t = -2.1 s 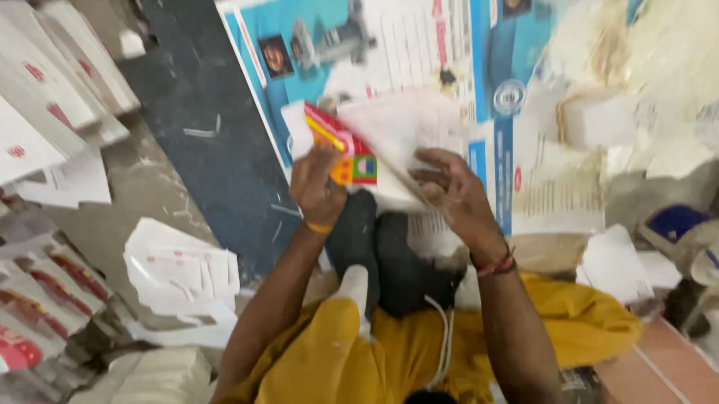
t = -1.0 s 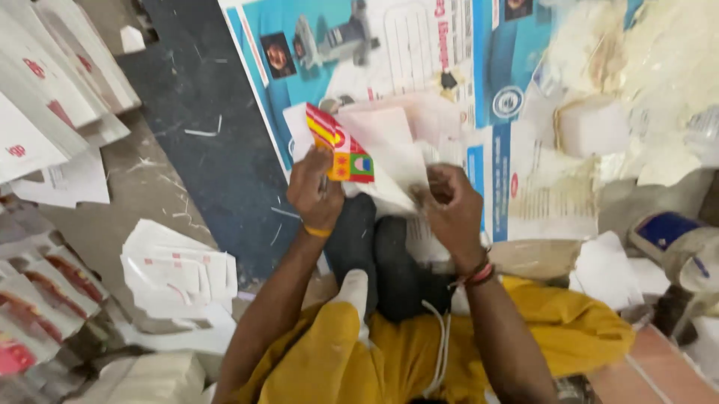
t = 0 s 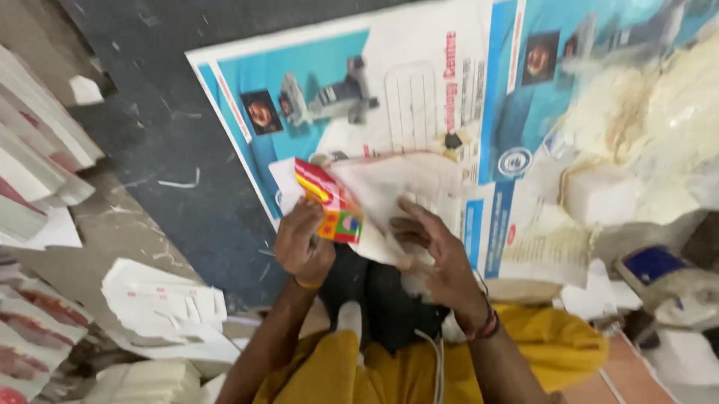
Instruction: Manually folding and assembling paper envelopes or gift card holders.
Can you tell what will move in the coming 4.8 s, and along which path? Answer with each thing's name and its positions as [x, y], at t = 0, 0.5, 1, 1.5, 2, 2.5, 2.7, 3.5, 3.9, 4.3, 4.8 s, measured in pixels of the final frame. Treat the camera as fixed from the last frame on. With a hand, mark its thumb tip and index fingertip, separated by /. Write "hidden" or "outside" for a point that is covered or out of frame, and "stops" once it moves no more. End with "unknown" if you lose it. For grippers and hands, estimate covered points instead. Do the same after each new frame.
stack of white envelopes with colourful print: [368, 204] [369, 191] [369, 180] [370, 195] [366, 192] [366, 197] [365, 205] [365, 201] [365, 208] [365, 191] [369, 194]
left hand: [317, 221]/[320, 211] [317, 204]/[318, 200] [328, 191]/[316, 191] [339, 218]/[338, 178] [306, 207]/[307, 202] [307, 194]/[300, 194] [310, 207]/[306, 206] [313, 207]/[305, 203] [319, 204]/[311, 204] [314, 190]/[303, 191] [315, 188]/[306, 189]
right hand: [392, 259]/[402, 204] [401, 241]/[408, 199] [393, 227]/[406, 200] [417, 224]/[408, 206] [422, 224]/[429, 234] [420, 224]/[413, 216] [402, 238]/[417, 218] [402, 214]/[416, 197] [390, 231]/[408, 173] [391, 213]/[396, 193] [387, 227]/[413, 174]

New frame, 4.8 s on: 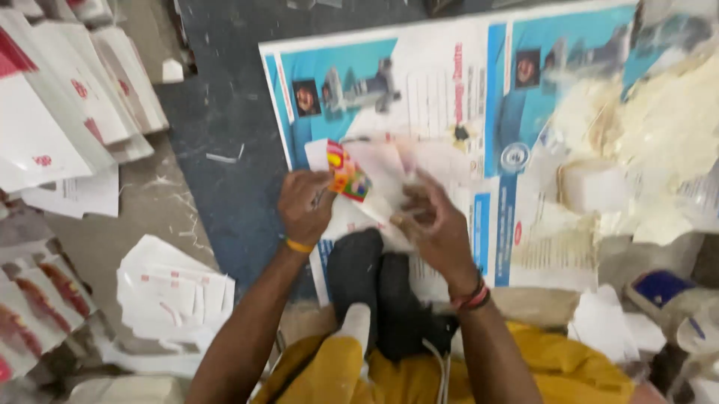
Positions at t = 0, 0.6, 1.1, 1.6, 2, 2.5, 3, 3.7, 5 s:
stack of white envelopes with colourful print: [380, 187] [381, 202] [378, 196] [378, 182] [376, 204] [373, 194] [376, 194] [378, 203] [378, 193]
left hand: [336, 183]/[329, 179] [336, 204]/[329, 198] [325, 183]/[330, 178] [330, 161]/[330, 157] [330, 184]/[329, 176] [330, 172]/[325, 167] [331, 170]/[322, 166] [330, 183]/[323, 179] [388, 256]/[395, 212]
right hand: [394, 216]/[416, 173] [394, 225]/[400, 198] [406, 213]/[403, 203] [397, 205]/[405, 179] [385, 233]/[402, 194] [383, 223]/[395, 197] [405, 222]/[403, 212] [383, 227]/[388, 198] [427, 287]/[431, 267]

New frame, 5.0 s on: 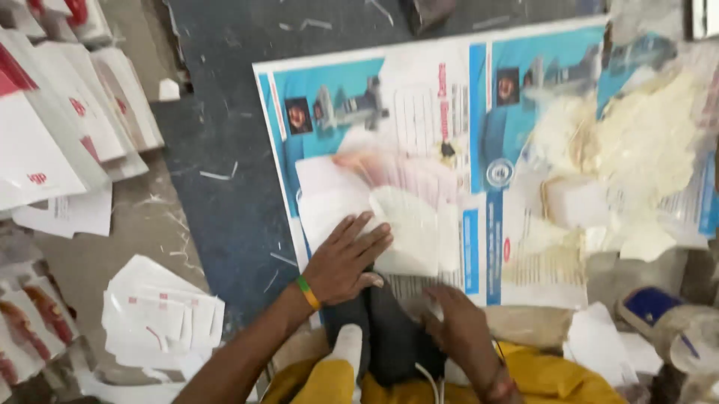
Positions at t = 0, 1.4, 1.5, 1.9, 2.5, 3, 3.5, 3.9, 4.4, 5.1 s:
stack of white envelopes with colourful print: [376, 213] [371, 201] [374, 201] [383, 217] [384, 212] [389, 225] [391, 222] [362, 241] [420, 280] [410, 289]
flat brownish creasing stick: [434, 307] [419, 171] [427, 177] [430, 222] [425, 255] [466, 267] hidden hidden hidden hidden
left hand: [384, 275]/[392, 233] [388, 255]/[368, 193] [392, 239]/[367, 179] [389, 263]/[386, 179] [397, 267]/[387, 185] [366, 263]/[370, 227] [376, 248]/[365, 210] [334, 251]/[331, 236] [343, 293]/[356, 260] [371, 247]/[387, 237]
right hand: [422, 308]/[426, 288] [402, 217]/[395, 210] [393, 245]/[391, 237] [411, 233]/[410, 227] [412, 257]/[435, 233] [450, 266]/[472, 260] [461, 259]/[452, 253] [402, 254]/[426, 249] [540, 290]/[486, 248] [497, 262]/[433, 229]

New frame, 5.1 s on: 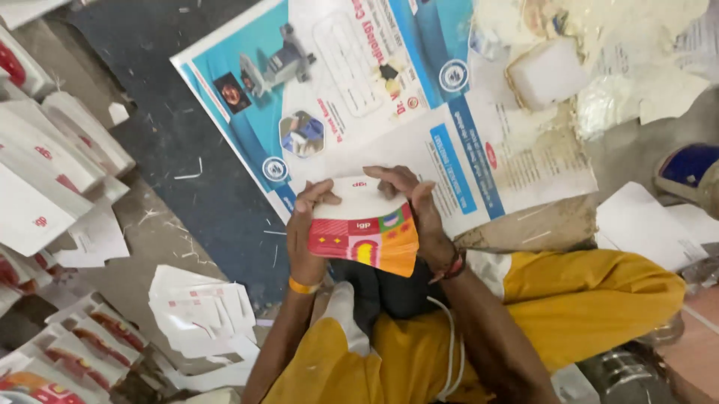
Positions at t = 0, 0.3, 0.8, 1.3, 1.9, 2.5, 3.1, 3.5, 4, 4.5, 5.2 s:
stack of white envelopes with colourful print: [359, 224] [369, 210] [338, 235] [314, 235] [379, 292] [350, 205] [350, 213] [364, 227] [361, 227] [349, 223] [412, 201]
left hand: [300, 195]/[326, 180] [393, 235]/[398, 204] [314, 228]/[312, 217] [300, 226]/[303, 216] [358, 308]/[378, 293] [275, 208]/[286, 180] [295, 207]/[313, 181] [298, 202]/[315, 175] [301, 206]/[323, 186] [289, 206]/[314, 185] [377, 210]/[380, 189]
right hand: [436, 170]/[378, 157] [449, 180]/[388, 165] [386, 191]/[383, 170] [350, 225]/[350, 221] [299, 266]/[330, 247] [435, 192]/[404, 157] [432, 197]/[378, 158] [426, 167]/[375, 166] [419, 169]/[367, 181] [435, 168]/[368, 178] [446, 207]/[454, 181]

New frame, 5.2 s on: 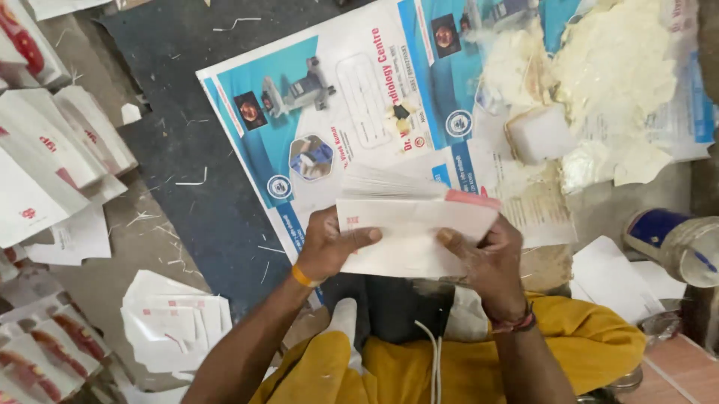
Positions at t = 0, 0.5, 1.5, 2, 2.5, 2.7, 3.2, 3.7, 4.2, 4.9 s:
stack of white envelopes with colourful print: [410, 227] [368, 263] [370, 236] [354, 185] [386, 180] [374, 177] [368, 167] [375, 171] [396, 160] [395, 164]
left hand: [376, 234]/[379, 214] [346, 266]/[357, 251] [344, 238]/[351, 207] [350, 211]/[354, 194] [358, 171]/[362, 135] [361, 169]/[366, 130] [391, 211]/[409, 132] [388, 222]/[404, 145] [397, 215]/[420, 138] [388, 206]/[416, 128]
right hand: [442, 234]/[450, 211] [379, 239]/[386, 221] [392, 226]/[407, 198] [378, 196]/[362, 185] [402, 206]/[416, 179] [397, 201]/[406, 201] [425, 135]/[436, 137] [413, 145]/[426, 150] [441, 146]/[451, 163] [419, 153]/[430, 164]

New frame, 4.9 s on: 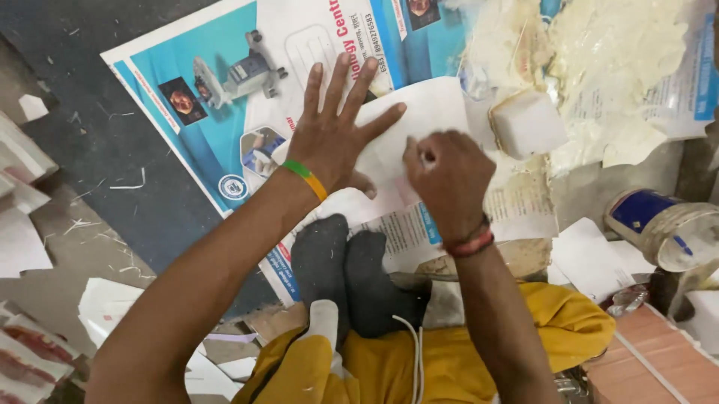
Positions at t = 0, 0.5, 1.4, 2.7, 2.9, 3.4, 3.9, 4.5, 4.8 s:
stack of white envelopes with colourful print: [376, 151] [389, 146] [372, 142] [352, 160] [355, 147] [336, 147] [337, 143] [347, 164] [358, 163]
white glue sponge block: [527, 123] [527, 123] [600, 167] [396, 134] [466, 99] [379, 132] [386, 126] [430, 117] [449, 109]
left hand: [369, 196]/[400, 104] [368, 192]/[410, 94] [430, 118]/[401, 29] [374, 185]/[327, 103] [370, 175]/[315, 93] [372, 171]/[294, 96] [370, 175]/[294, 97] [361, 172]/[285, 96] [371, 184]/[301, 107]
right hand: [405, 142]/[417, 155] [409, 150]/[423, 149] [614, 171]/[615, 151] [397, 138]/[419, 90] [421, 122]/[454, 76] [382, 152]/[356, 121] [393, 152]/[366, 119] [417, 124]/[416, 85] [428, 127]/[435, 88]

